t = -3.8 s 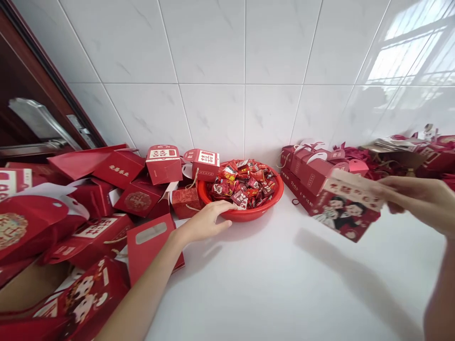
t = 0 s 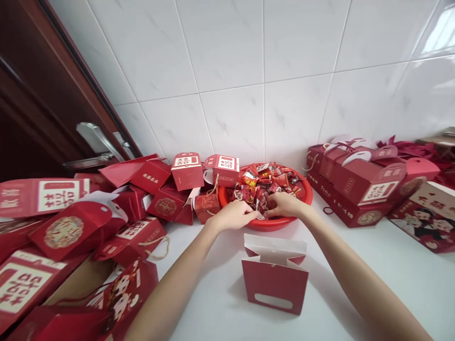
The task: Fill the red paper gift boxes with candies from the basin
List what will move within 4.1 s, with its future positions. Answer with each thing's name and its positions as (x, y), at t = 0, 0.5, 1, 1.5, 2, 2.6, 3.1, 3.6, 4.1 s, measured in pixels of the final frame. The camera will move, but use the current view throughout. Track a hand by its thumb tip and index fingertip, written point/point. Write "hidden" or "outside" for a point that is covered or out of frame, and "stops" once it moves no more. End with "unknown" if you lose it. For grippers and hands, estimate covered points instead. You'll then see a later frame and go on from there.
handful of wrapped candies: hidden hidden hidden (266, 202) (271, 188) (276, 182) (273, 180) (266, 192) (292, 176)
left hand: (258, 213)/(247, 226) (265, 220)/(257, 219) (264, 221)/(256, 219) (262, 218)/(265, 212) (269, 199)/(265, 200) (261, 192)/(252, 196) (263, 194)/(256, 187) (261, 194)/(259, 186) (273, 221)/(279, 218)
right hand: (265, 215)/(272, 212) (269, 213)/(269, 204) (269, 213)/(268, 204) (267, 206)/(269, 202) (272, 183)/(272, 180) (280, 172)/(280, 172) (276, 173)/(282, 175) (265, 188)/(271, 191) (287, 166)/(293, 171)

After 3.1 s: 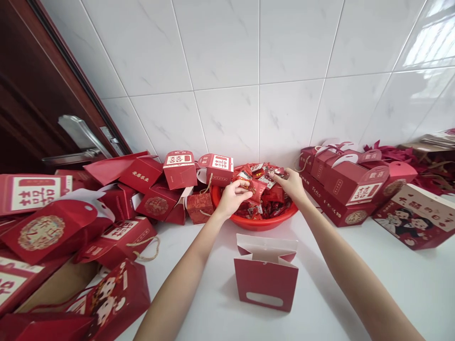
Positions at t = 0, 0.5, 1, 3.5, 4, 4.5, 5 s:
handful of wrapped candies: (266, 180) (260, 191) (284, 177) (289, 174) (289, 173) (290, 176) (281, 183)
left hand: (256, 194)/(249, 187) (255, 193)/(252, 185) (266, 221)/(271, 218) (292, 211)/(285, 215) (278, 220)/(278, 218) (273, 210)/(272, 208) (264, 178)/(263, 181)
right hand: (269, 173)/(275, 175) (258, 188)/(264, 190) (280, 166)/(285, 172) (281, 169)/(283, 174) (281, 167)/(284, 173) (281, 166)/(283, 172) (278, 171)/(277, 172)

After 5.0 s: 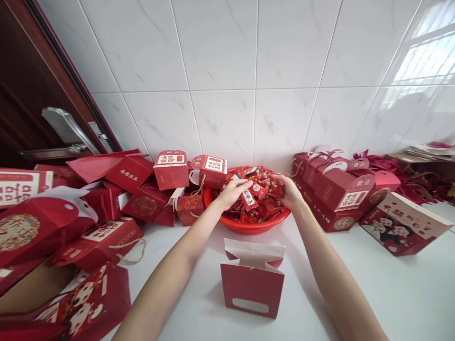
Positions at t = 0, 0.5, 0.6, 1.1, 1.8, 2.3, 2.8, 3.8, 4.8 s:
handful of wrapped candies: (274, 188) (269, 184) (269, 184) (270, 184) (273, 184) (277, 183) (275, 184) (277, 185) (264, 186)
left hand: (257, 182)/(256, 185) (253, 180)/(255, 176) (254, 183)/(254, 175) (257, 181)/(258, 183) (258, 197)/(256, 194) (254, 208)/(253, 212) (250, 185)/(252, 186) (247, 216)/(249, 213) (253, 193)/(253, 188)
right hand: (271, 176)/(270, 177) (260, 188)/(261, 182) (262, 187)/(263, 180) (261, 188)/(262, 181) (265, 179)/(267, 180) (278, 167)/(277, 174) (273, 169)/(272, 177) (274, 169)/(272, 176) (263, 173)/(265, 178)

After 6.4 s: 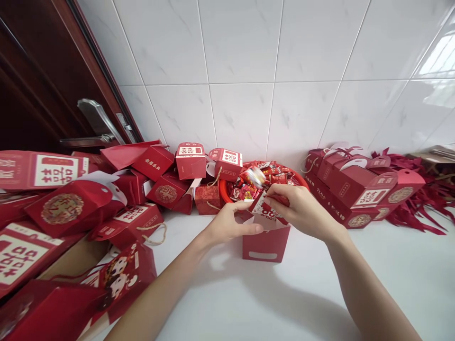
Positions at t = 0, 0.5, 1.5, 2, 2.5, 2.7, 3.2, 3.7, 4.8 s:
red gift bag with oval window: (264, 239) (264, 241) (265, 242) (265, 241) (265, 240) (265, 242) (265, 236) (269, 238) (426, 228)
handful of wrapped candies: (269, 208) (266, 213) (266, 219) (266, 219) hidden hidden hidden hidden hidden
left hand: (268, 228)/(269, 208) (268, 231)/(270, 209) (266, 230)/(267, 211) (265, 229)/(266, 204) (265, 226)/(264, 204) (263, 226)/(264, 205) (257, 218)/(258, 210) (259, 225)/(262, 227) (217, 256)/(223, 249)
right hand: (267, 199)/(271, 209) (272, 208)/(275, 216) (255, 203)/(261, 210) (261, 212)/(267, 220) (257, 223)/(266, 237) (248, 227)/(263, 238) (276, 217)/(285, 221) (282, 220)/(288, 228) unknown

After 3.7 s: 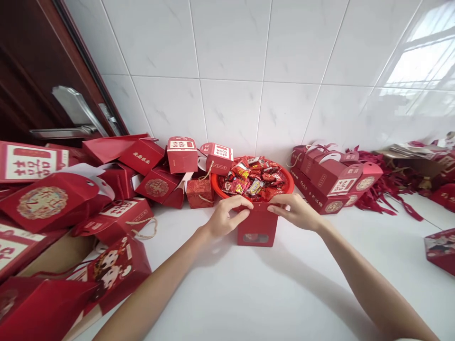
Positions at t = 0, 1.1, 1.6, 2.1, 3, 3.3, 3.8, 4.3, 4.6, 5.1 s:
red gift bag with oval window: (257, 224) (379, 206) stops
small red double-happiness box with cord handle: (182, 154) (182, 154) (182, 154) (182, 154) (229, 191) (244, 202) (243, 230) (245, 242) (249, 246) (252, 243)
left hand: (249, 212)/(251, 214) (211, 238)/(217, 233) unknown

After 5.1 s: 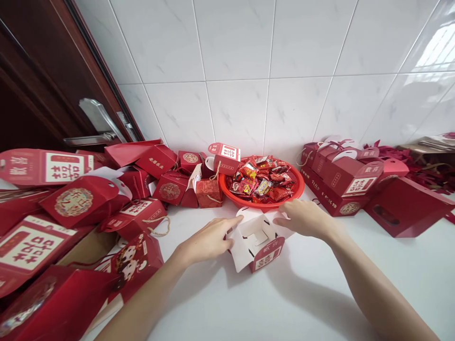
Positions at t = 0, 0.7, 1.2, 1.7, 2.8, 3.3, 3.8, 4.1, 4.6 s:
handful of wrapped candies: hidden (268, 185) (267, 186) (266, 187) (268, 180) (277, 173) stops
left hand: (229, 242)/(247, 222) (253, 197)/(254, 196) (260, 206)/(254, 202) (258, 206)/(256, 205) (263, 171)/(261, 174) (266, 196)/(267, 200) (262, 207)/(261, 201) stops
right hand: (277, 219)/(286, 225) (270, 179)/(271, 184) (267, 182)/(268, 185) (266, 182)/(267, 186) (267, 176)/(269, 178) (275, 167)/(280, 171) (279, 168)/(281, 168) stops

